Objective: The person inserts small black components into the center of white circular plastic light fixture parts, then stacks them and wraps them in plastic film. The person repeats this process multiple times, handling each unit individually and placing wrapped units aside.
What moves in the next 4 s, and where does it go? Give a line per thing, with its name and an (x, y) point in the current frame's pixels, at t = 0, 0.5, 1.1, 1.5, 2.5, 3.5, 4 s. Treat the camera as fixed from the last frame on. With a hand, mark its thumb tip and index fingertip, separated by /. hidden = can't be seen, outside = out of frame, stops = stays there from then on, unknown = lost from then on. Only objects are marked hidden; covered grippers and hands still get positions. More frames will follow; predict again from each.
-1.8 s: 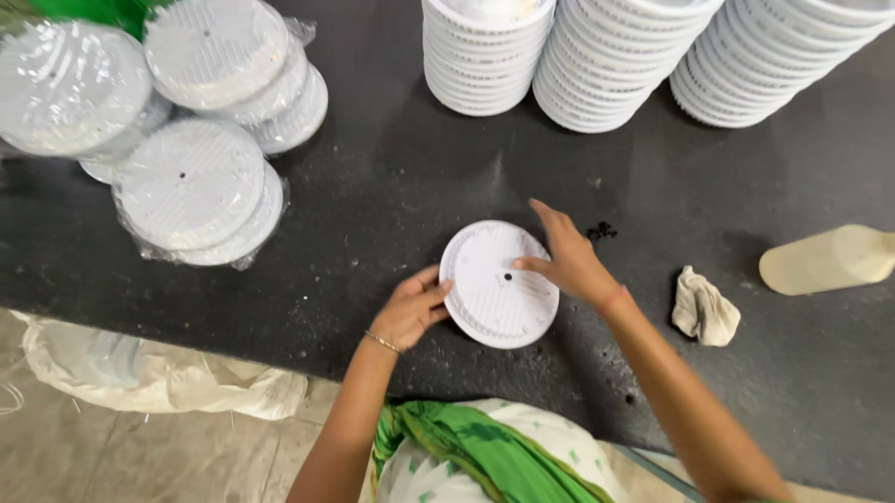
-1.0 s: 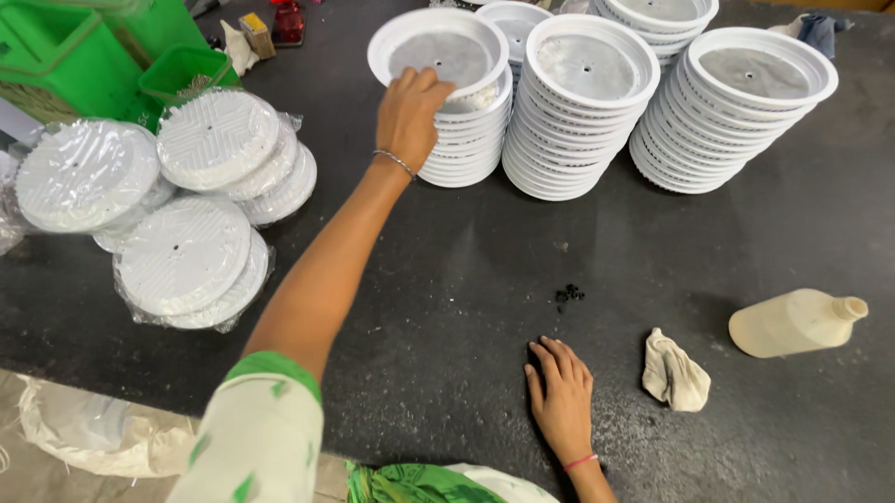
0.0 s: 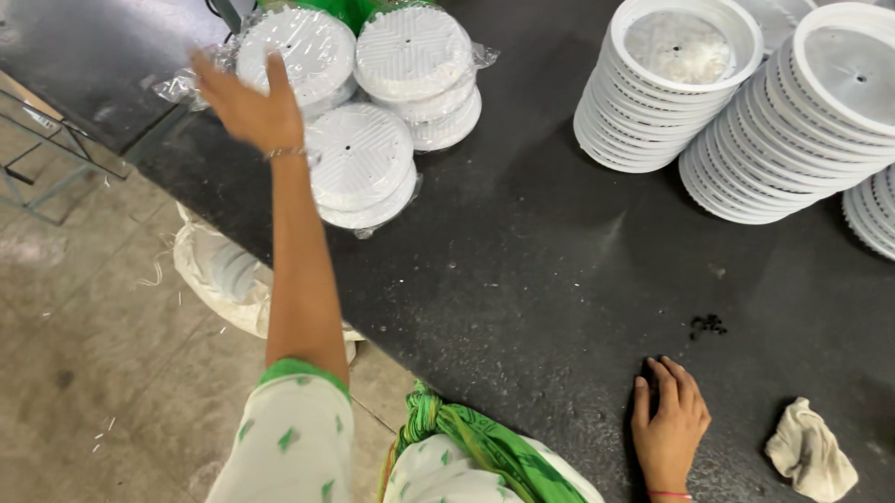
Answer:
white round light housing: (354, 154) (354, 152) (554, 297) (571, 309) (483, 260) (472, 256) (483, 267)
white round light housing: hidden hidden hidden hidden (502, 264) (489, 262) (518, 279)
clear plastic wrapper: (354, 156) (353, 155) (556, 289) (574, 302) (491, 260) (476, 256) (504, 272)
left hand: (277, 38)/(180, 33) (332, 145)/(296, 144) (518, 301)/(515, 240) (551, 281)/(556, 265) (493, 255)/(491, 240) (466, 266)/(471, 253) (466, 227)/(465, 220)
right hand: (639, 382)/(653, 363) (643, 382)/(657, 362) (589, 325)/(608, 283) (599, 333)/(624, 289) (507, 264)/(508, 248) (483, 281)/(487, 256) (569, 267)/(567, 263)

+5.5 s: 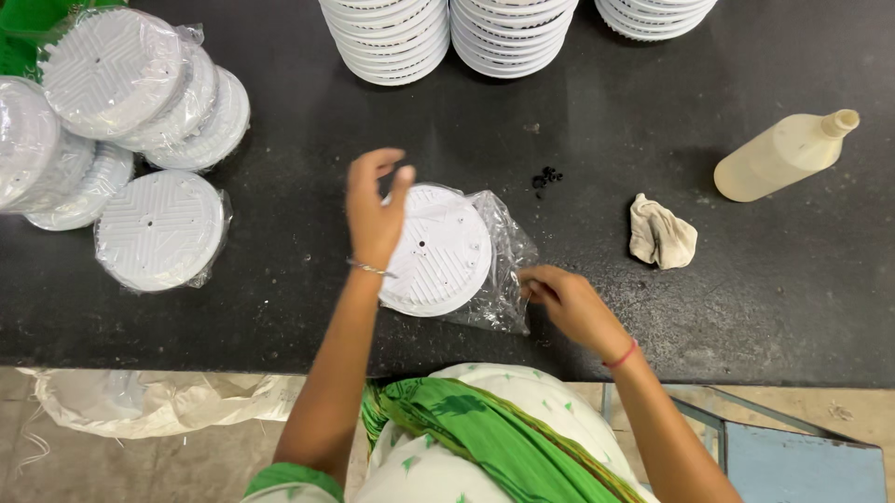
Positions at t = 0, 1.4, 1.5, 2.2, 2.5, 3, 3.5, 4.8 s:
white round light housing: (425, 249) (455, 216) (452, 204) (431, 189) (422, 203) (418, 203) (408, 206) (415, 214)
clear plastic wrapper: (496, 263) (374, 300) (386, 298) hidden hidden hidden hidden hidden
small black grommet: hidden hidden hidden hidden hidden hidden (531, 194) (399, 207)
left hand: (410, 171)/(395, 156) (359, 307)/(319, 275) (378, 327)/(355, 283) (220, 355)/(224, 353) (224, 320)/(231, 317) (220, 350)/(228, 349) (237, 399)/(243, 400) (364, 240)/(353, 213)
right hand: (533, 285)/(518, 270) (522, 213)/(519, 213) (520, 203)/(517, 204) (494, 201)/(487, 200) (486, 217)/(480, 214) (477, 217)/(473, 215) (531, 200)/(540, 190) (406, 211)/(402, 201)

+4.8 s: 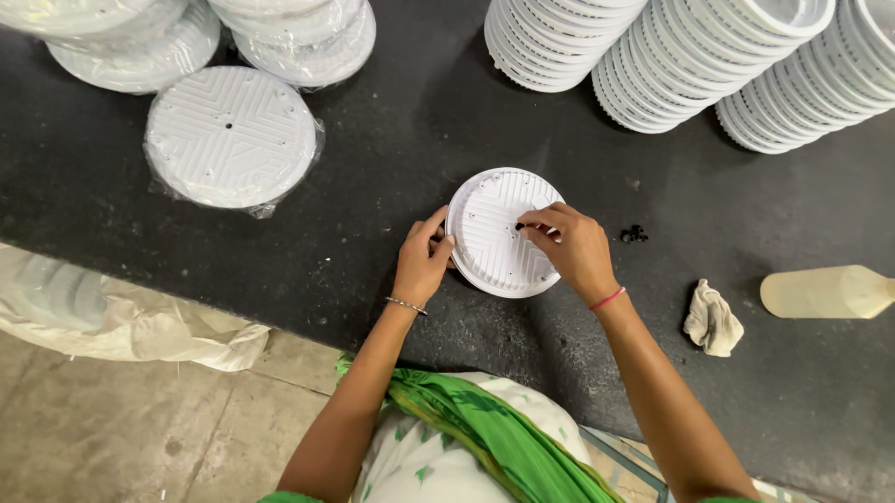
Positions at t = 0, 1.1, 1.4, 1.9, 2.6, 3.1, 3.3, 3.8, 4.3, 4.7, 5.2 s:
white round light housing: (508, 232) (507, 233) (507, 233) (503, 234) (573, 296) (656, 240) (616, 190) (571, 167) stops
white round light housing: hidden hidden hidden hidden (517, 237) (518, 238) (514, 237) (495, 265) (542, 289) (503, 291) (511, 289)
small black grommet: (519, 226) hidden hidden hidden (582, 292) hidden hidden hidden hidden hidden hidden
left hand: (453, 239)/(449, 208) (449, 240)/(448, 210) (450, 241)/(447, 209) (449, 240)/(447, 211) (494, 285)/(493, 269) (447, 281)/(463, 256) (451, 286)/(474, 280) (428, 327)/(455, 303) (484, 315)/(487, 291) (450, 274)/(451, 262) (463, 279)/(458, 261)
right hand: (525, 234)/(523, 222) (519, 236)/(508, 170) (521, 238)/(506, 168) (516, 234)/(507, 154) (644, 305)/(628, 301) (681, 293)/(688, 285) (626, 233)/(630, 221) (572, 242)/(579, 222) (637, 256)/(640, 246) (634, 250)/(626, 239) (539, 294)/(534, 279)

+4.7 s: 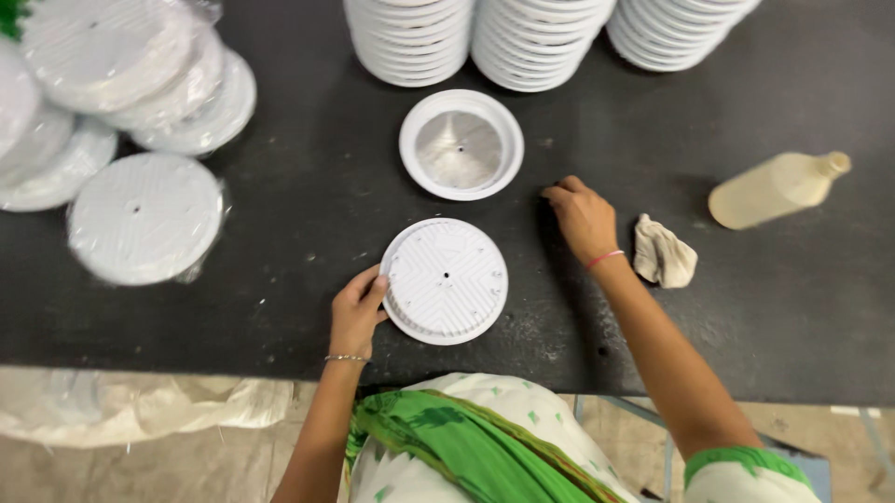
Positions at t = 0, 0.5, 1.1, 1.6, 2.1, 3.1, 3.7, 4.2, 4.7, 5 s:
white round light housing: (461, 144) (461, 144) (461, 144) (461, 144) (461, 144) (461, 144) (462, 142) (481, 151) outside outside
white round light housing: (443, 279) (440, 275) (439, 275) (440, 275) (440, 275) (441, 277) (367, 220) (318, 227) (337, 234) (334, 234)
left hand: (383, 277)/(386, 267) (390, 279)/(388, 263) (392, 277)/(387, 262) (392, 277)/(387, 263) (394, 280)/(386, 261) (389, 284)/(393, 271) (352, 288)/(349, 265) (336, 306)/(349, 281) (357, 304)/(368, 279) (352, 299)/(357, 278)
right hand: (556, 202)/(546, 193) (459, 272)/(451, 259) (451, 276)/(443, 267) (452, 275)/(448, 268) (459, 257)/(451, 223) (455, 276)/(443, 205) (480, 207)/(473, 184) (510, 203)/(492, 192) (471, 42)/(446, 28) outside

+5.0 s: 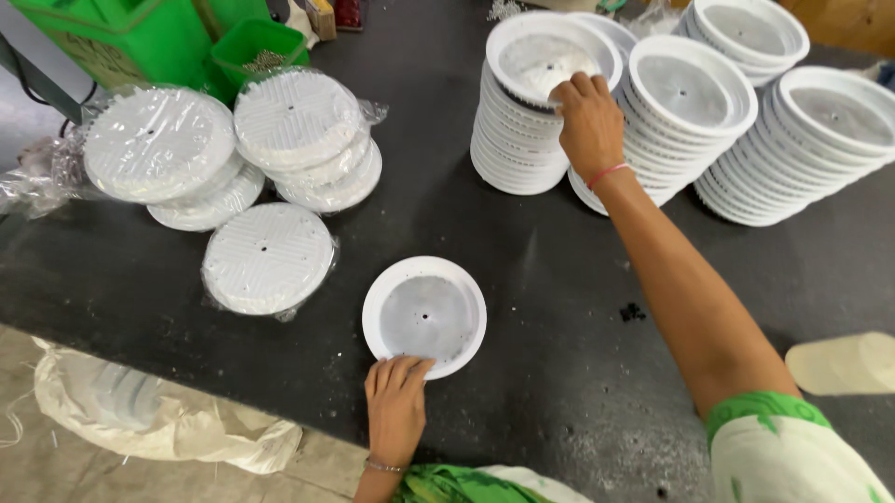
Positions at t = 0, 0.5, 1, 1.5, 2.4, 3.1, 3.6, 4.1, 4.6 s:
white round light housing: (424, 317) (425, 305) (575, 43) (570, 46) (565, 60) hidden hidden hidden hidden
pair of white round light housings: (267, 258) (267, 258) (267, 258) (267, 258) (317, 263) (527, 353) (578, 386) (596, 412) (601, 450)
clear plastic wrapper: (270, 261) (270, 261) (270, 261) (270, 261) (320, 267) (526, 358) (580, 391) (601, 418) (610, 457)
left hand: (421, 381)/(430, 362) (407, 361)/(425, 347) (521, 103)/(545, 92) (551, 92)/(560, 85) (296, 250)/(259, 242) (500, 332)/(503, 306) (562, 366)/(573, 335) (584, 411)/(580, 402) (595, 424)/(590, 392)
right hand: (563, 110)/(555, 100) (557, 206)/(558, 173) (565, 347)/(568, 329) (570, 342)/(572, 325) (567, 338)/(565, 324) (569, 316)/(562, 293) (582, 396)/(593, 343) (625, 431)/(625, 431) (610, 434)/(599, 394)

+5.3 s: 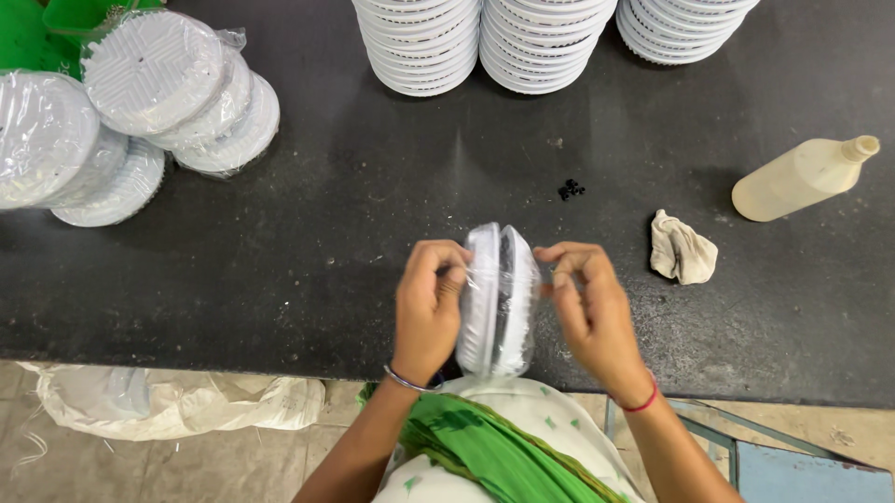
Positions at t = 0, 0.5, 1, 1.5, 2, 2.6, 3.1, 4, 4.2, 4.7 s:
pair of white round light housings: (496, 300) (497, 318) (487, 271) (471, 278) (464, 284) (476, 293) (482, 297) (476, 275) (465, 246) (461, 239)
clear plastic wrapper: (498, 303) (497, 322) (495, 273) (469, 275) (471, 289) (477, 298) (507, 291) (405, 280) (377, 268) (380, 285)
left hand: (463, 266)/(460, 267) (496, 291)/(493, 275) (446, 260)/(439, 259) (497, 268)/(488, 266) (517, 288)/(508, 284) (528, 328)/(526, 322) (475, 304)/(473, 286) (334, 257)/(339, 266) (292, 278)/(307, 284) (345, 306)/(348, 300)
right hand: (559, 274)/(556, 272) (516, 293)/(514, 278) (557, 288)/(562, 283) (534, 307)/(504, 260) (575, 306)/(546, 287) (542, 334)/(523, 313) (583, 298)/(592, 274) (546, 265)/(548, 269) (531, 238)/(526, 245) (529, 212)/(524, 217)

